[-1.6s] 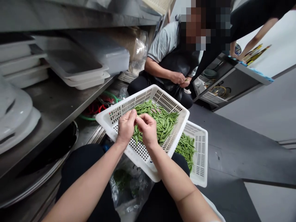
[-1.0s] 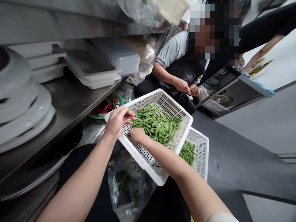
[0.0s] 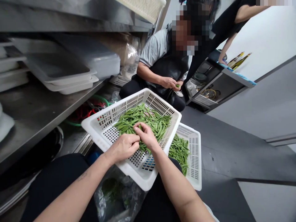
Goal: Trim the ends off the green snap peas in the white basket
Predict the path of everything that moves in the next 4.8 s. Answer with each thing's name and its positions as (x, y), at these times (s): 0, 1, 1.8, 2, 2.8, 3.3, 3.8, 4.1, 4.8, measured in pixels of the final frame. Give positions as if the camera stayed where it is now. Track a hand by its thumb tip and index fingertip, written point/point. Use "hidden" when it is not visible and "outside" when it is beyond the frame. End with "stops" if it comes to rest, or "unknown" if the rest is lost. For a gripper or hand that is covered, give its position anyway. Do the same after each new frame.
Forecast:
green snap pea: (140, 128) (146, 129) hidden hidden hidden hidden hidden hidden hidden
green snap pea: hidden hidden (136, 135) (137, 135) (142, 127) (131, 131) (126, 136) hidden hidden
left hand: (136, 141)/(132, 146) (127, 122)/(122, 129) (132, 133)/(130, 140) (134, 134)/(133, 141) (137, 132)/(133, 140) (130, 128)/(126, 136) (114, 120)/(112, 129) (117, 126)/(116, 125) (136, 141)/(131, 147)
right hand: (134, 127)/(136, 127) (139, 121)/(140, 121) (137, 138)/(137, 139) (140, 138)/(140, 140) (144, 125)/(147, 127) (130, 133)/(134, 133) (124, 134)/(121, 134) (125, 148)/(125, 148) (141, 125)/(140, 129)

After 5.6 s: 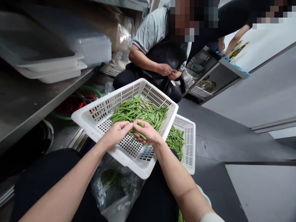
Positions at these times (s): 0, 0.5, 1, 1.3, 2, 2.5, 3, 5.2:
green snap pea: (139, 133) (145, 132) (151, 131) (146, 136) hidden hidden hidden hidden
left hand: (132, 124)/(126, 132) (137, 126)/(128, 137) (136, 135)/(131, 144) (141, 135)/(131, 143) (118, 200)/(119, 198) (132, 176)/(120, 180) (128, 128)/(130, 130) (115, 114)/(115, 117)
right hand: (131, 126)/(135, 128) (143, 121)/(143, 125) (148, 124)/(144, 123) (148, 130)/(140, 126) (167, 125)/(165, 125) (135, 134)/(134, 134) (137, 131)/(137, 132) (121, 138)/(122, 140)

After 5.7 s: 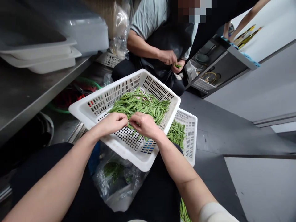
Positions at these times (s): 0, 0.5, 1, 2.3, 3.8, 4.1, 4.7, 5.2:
green snap pea: (131, 123) (156, 110) (144, 121) hidden hidden hidden hidden hidden
left hand: (127, 121)/(124, 127) (125, 123)/(120, 129) (137, 120)/(128, 128) (128, 118)/(128, 124) (122, 108)/(121, 111) (117, 113)/(117, 113) (133, 123)/(127, 128) (122, 112)/(121, 116)
right hand: (131, 123)/(129, 125) (153, 104)/(152, 105) (140, 109)/(139, 124) (134, 118)/(133, 116) (134, 112)/(135, 113) (124, 132)/(124, 134) (131, 112)/(136, 113) (136, 119)/(135, 118)

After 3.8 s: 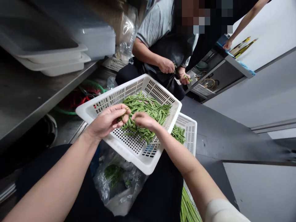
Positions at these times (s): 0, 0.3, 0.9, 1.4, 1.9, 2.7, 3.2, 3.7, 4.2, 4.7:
green snap pea: hidden hidden hidden hidden hidden hidden hidden (141, 127) (166, 112) (151, 130)
left hand: (129, 112)/(127, 114) (123, 116)/(123, 116) (137, 126)/(132, 131) (128, 115)/(126, 120) (141, 119)/(133, 126) (131, 163)/(133, 167) unknown
right hand: (138, 115)/(138, 116) (126, 135)/(126, 137) (136, 115)/(140, 117) (141, 122)/(139, 121) (137, 127)/(137, 128) (178, 125)/(178, 123) (147, 126)/(147, 126) (139, 127)/(139, 129) (165, 109)/(167, 111) (150, 116)/(146, 128)

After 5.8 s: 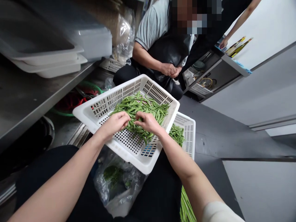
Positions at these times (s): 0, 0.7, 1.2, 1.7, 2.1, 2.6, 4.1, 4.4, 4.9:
green snap pea: (134, 120) (154, 112) (148, 120) (152, 115) hidden hidden hidden hidden hidden
green snap pea: hidden hidden hidden hidden hidden (135, 122) (146, 118) (145, 116) hidden
left hand: (130, 120)/(128, 121) (133, 123)/(132, 125) (142, 122)/(134, 129) (136, 112)/(134, 120) (128, 115)/(129, 112) (130, 121)/(126, 127) (140, 117)/(134, 123) (138, 110)/(132, 116) (129, 112)/(129, 113)
right hand: (134, 123)/(135, 122) (150, 109)/(154, 111) (156, 102)/(150, 116) (151, 105)/(153, 111) (140, 128)/(139, 126) (136, 125)/(137, 127) (139, 122)/(141, 123) (147, 106)/(147, 109) (140, 130)/(140, 129)

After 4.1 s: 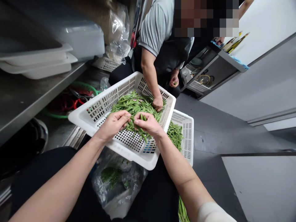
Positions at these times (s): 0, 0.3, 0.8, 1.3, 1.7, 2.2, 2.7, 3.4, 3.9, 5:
green snap pea: hidden hidden hidden (132, 121) (132, 125) (148, 115) (139, 129) hidden hidden hidden
green snap pea: hidden hidden hidden hidden hidden hidden hidden hidden (131, 123) (142, 124)
left hand: (133, 116)/(128, 123) (131, 109)/(126, 116) (121, 112)/(122, 112) (128, 120)/(126, 125) (128, 123)/(127, 128) (128, 121)/(125, 128) (133, 120)/(128, 128) (120, 113)/(119, 110) (126, 122)/(124, 129) (136, 128)/(128, 134)
right hand: (132, 122)/(135, 123) (141, 105)/(142, 107) (137, 130)/(137, 128) (130, 120)/(132, 121) (131, 124)/(134, 124) (142, 109)/(146, 111) (136, 122)/(135, 127) (135, 133)/(134, 133) (133, 123)/(137, 124) (142, 107)/(140, 124)

